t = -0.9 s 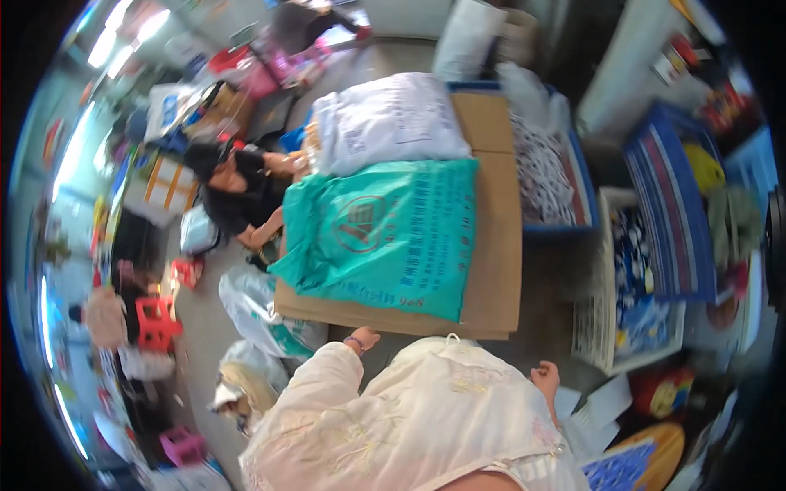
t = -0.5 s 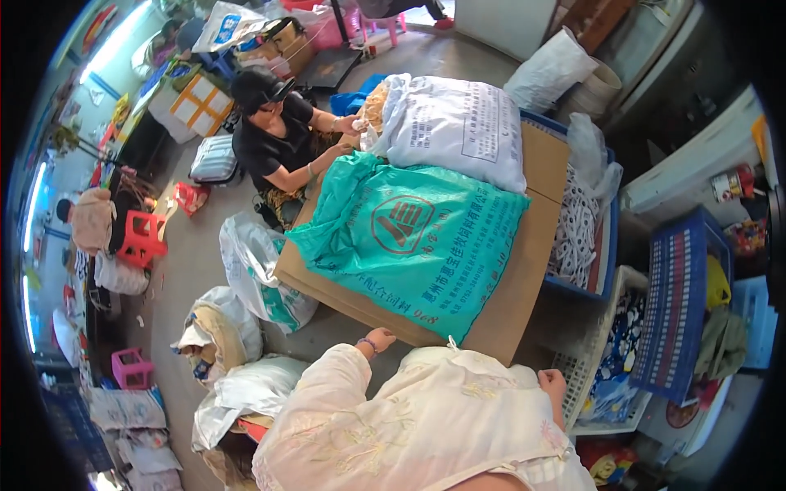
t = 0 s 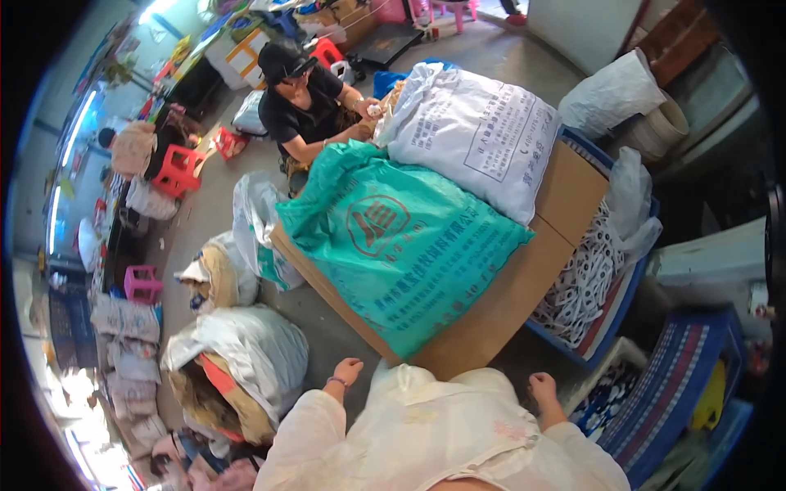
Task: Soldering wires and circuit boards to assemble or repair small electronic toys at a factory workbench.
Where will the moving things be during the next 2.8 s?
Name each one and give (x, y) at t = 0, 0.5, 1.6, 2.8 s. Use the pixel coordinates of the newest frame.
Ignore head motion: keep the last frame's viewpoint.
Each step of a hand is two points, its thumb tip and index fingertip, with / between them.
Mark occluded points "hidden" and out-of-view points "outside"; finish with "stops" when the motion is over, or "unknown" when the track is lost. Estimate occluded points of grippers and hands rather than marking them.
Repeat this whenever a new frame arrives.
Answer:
left hand: (364, 364)/(362, 362) (416, 405)/(410, 399) (475, 404)/(467, 398) (474, 451)/(471, 452)
right hand: (532, 376)/(532, 377) (541, 376)/(541, 376) (576, 407)/(574, 407) (591, 334)/(590, 331)

